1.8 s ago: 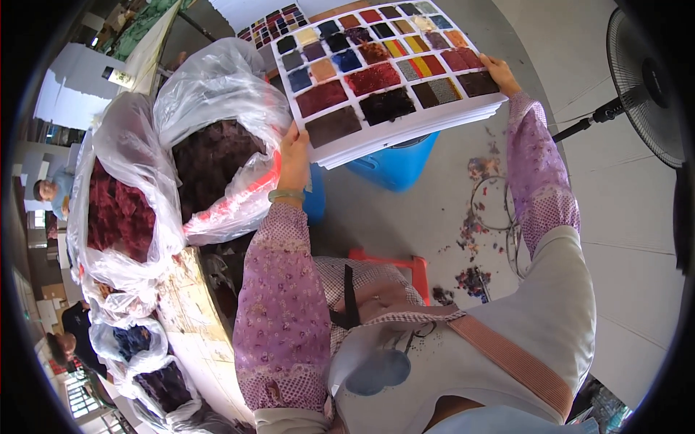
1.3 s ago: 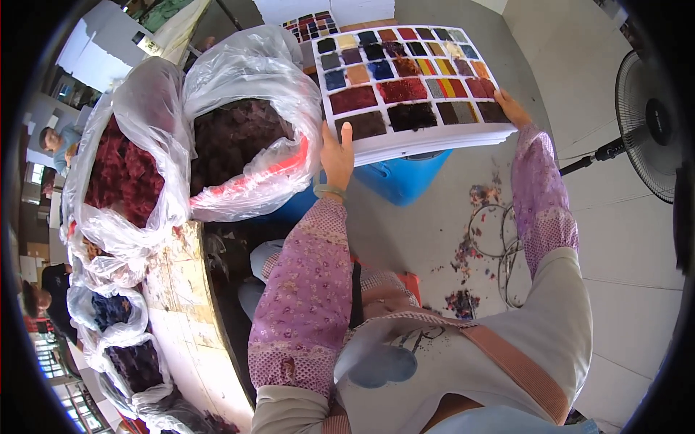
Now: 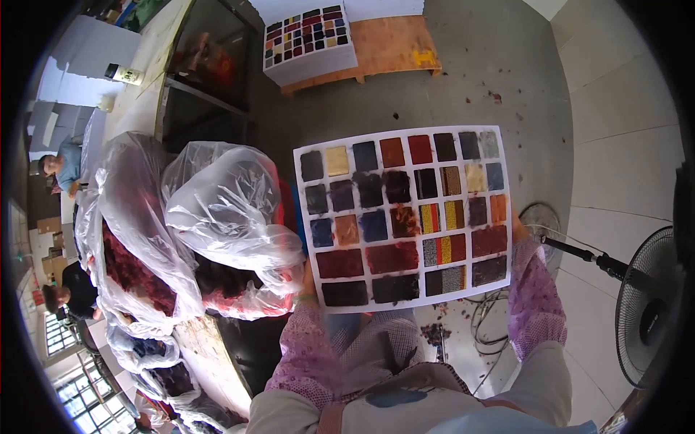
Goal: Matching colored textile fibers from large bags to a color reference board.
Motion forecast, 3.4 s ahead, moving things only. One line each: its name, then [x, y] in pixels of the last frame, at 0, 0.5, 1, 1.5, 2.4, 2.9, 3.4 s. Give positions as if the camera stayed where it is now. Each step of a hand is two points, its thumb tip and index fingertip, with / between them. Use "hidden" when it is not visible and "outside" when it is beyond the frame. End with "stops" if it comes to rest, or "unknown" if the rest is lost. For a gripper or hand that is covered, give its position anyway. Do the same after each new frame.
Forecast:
stack of swatch boards: [402, 217] [407, 217] [483, 189] [450, 23] [415, 6] outside outside
left hand: [308, 248]/[321, 242] [323, 258]/[337, 254] [385, 253]/[393, 247] [404, 112]/[407, 110] [354, 86]/[371, 91] [354, 82]/[371, 85] [367, 85]/[377, 89]

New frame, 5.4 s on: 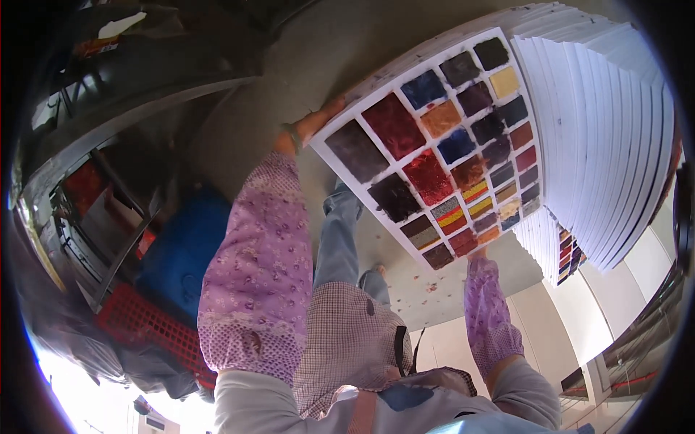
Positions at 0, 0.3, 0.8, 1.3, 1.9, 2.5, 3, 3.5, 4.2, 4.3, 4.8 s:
stack of swatch boards: [451, 157] [463, 154] [470, 160] [470, 160] [470, 160] [470, 160] [470, 147] [467, 155] [472, 159] [493, 158] [493, 158]
left hand: [336, 101]/[342, 108] [330, 95]/[335, 96] [315, 332]/[311, 316] [322, 391]/[317, 384] [265, 404]/[262, 397] [287, 174]/[299, 157] [318, 97]/[330, 81] [304, 105]/[334, 95] [331, 97]/[340, 99] [348, 176]/[340, 158] [335, 374]/[339, 361]
right hand: [481, 228]/[470, 220] [486, 225]/[478, 217] [487, 295]/[475, 285] [415, 330]/[419, 318] [354, 358]/[355, 350] [515, 235]/[499, 222] [508, 212]/[487, 194] unknown

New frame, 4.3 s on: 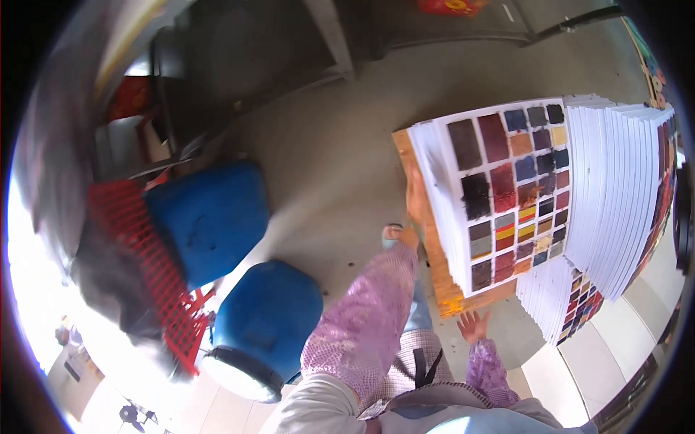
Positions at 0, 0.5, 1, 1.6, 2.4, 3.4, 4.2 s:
stack of swatch boards: [513, 190] [513, 190] [513, 190] [513, 190] [513, 190] [513, 190] [532, 191]
left hand: [417, 179]/[408, 168] [326, 400]/[334, 386] [254, 377]/[255, 372] [166, 340]/[169, 333] [132, 325]/[134, 319] [367, 374]/[374, 364] [445, 82]/[438, 82]
right hand: [489, 311]/[474, 311] [373, 316]/[380, 300] [272, 358]/[290, 340] [256, 358]/[288, 354] [255, 347]/[288, 357] [374, 385]/[384, 382] [470, 258]/[468, 247]

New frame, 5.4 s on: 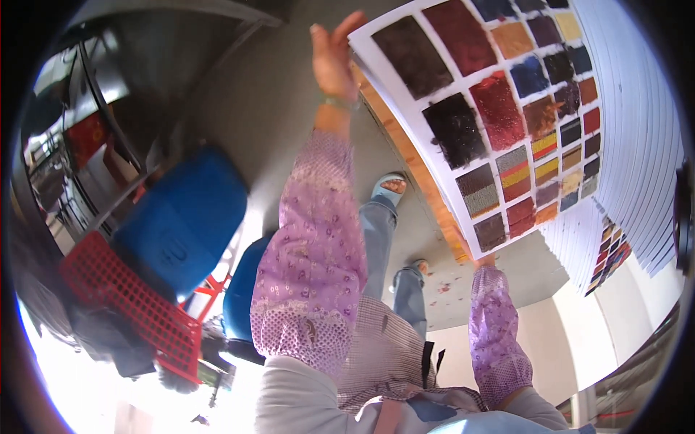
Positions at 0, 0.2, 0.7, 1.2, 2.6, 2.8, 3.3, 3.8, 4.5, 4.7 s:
stack of swatch boards: [510, 114] [504, 116] [504, 104] [521, 143] stops
partly filled swatch board: [144, 432] [144, 432] [144, 432] [144, 432] [144, 432] [144, 432] [144, 432] [144, 432] [93, 351] [92, 354]
left hand: [327, 23]/[354, 19] [336, 27]/[363, 29] [343, 37]/[363, 41] [317, 154]/[326, 136] [246, 355]/[244, 351] [217, 357]/[216, 352] [201, 360]/[198, 354] [117, 351]/[113, 348] [115, 338]/[113, 335] [111, 349]/[109, 345]
right hand: [493, 229]/[481, 217] [484, 215]/[470, 205] [482, 217]/[470, 209] [491, 263]/[475, 259] [283, 341]/[280, 332] [282, 343]/[279, 330] [299, 326]/[303, 316] [160, 310]/[162, 306] [86, 311]/[82, 301] [72, 313]/[70, 306]

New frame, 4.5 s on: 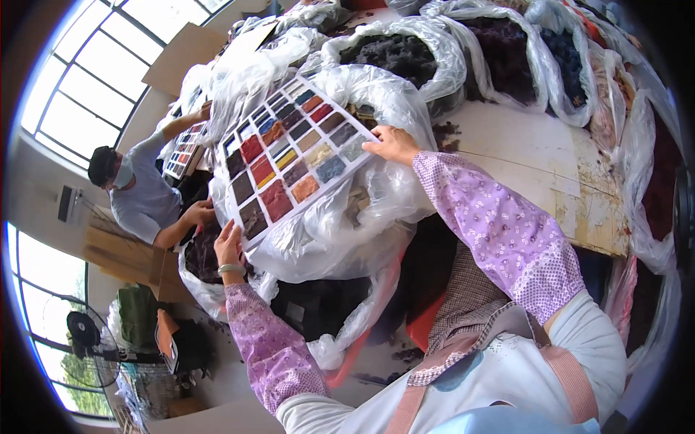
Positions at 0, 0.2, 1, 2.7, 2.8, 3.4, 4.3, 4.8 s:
partly filled swatch board: [291, 158] [284, 153] [532, 188] [532, 164] stops
dark red fabric swatch: hidden hidden hidden [670, 170] [672, 165] [626, 161] [477, 167] [479, 166]
left hand: [236, 228]/[234, 220] [225, 224]/[223, 213] [489, 225]/[446, 185] [670, 183]/[670, 181] [673, 182]/[673, 178] [663, 174]/[663, 167] [462, 174]/[462, 170] [469, 177]/[470, 161]
right hand: [362, 147]/[370, 137] [371, 95]/[375, 94] [606, 167]/[602, 164] [632, 329]/[638, 327] [629, 329]/[634, 324] [635, 339]/[650, 323] [478, 188]/[487, 180] [483, 185]/[491, 182]

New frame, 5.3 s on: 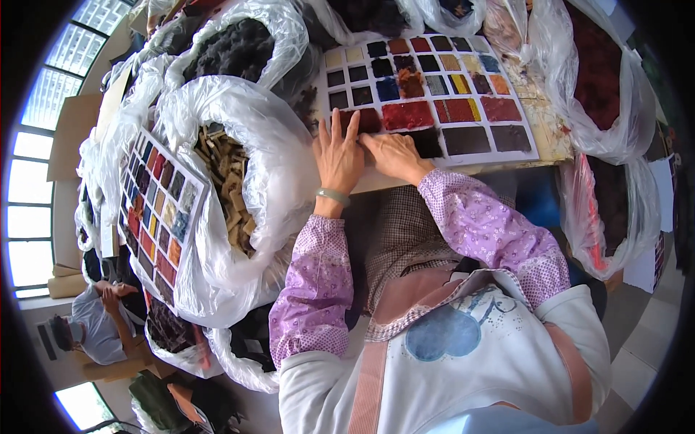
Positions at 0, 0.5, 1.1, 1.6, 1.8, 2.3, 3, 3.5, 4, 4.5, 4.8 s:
navy fabric swatch: hidden hidden hidden hidden hidden outside [346, 102] [340, 101] [343, 108] [339, 105] [341, 114]
orange-brown fabric swatch: hidden hidden hidden hidden outside [505, 2] [360, 97] [362, 96] [363, 103] [358, 104] [366, 109]
left hand: [354, 146]/[355, 114] [360, 143]/[365, 118] outside outside outside outside [347, 103]/[346, 88] [339, 101]/[331, 90] [340, 110]/[341, 95] [324, 106]/[333, 102] [238, 71]/[244, 61]
right hand: [376, 154]/[369, 143] [376, 143]/[377, 136] [511, 0]/outside outside outside [515, 6]/outside [358, 85]/[354, 85] [359, 89]/[355, 83] [360, 88]/[358, 87] [359, 98]/[361, 96] [386, 10]/[377, 5]

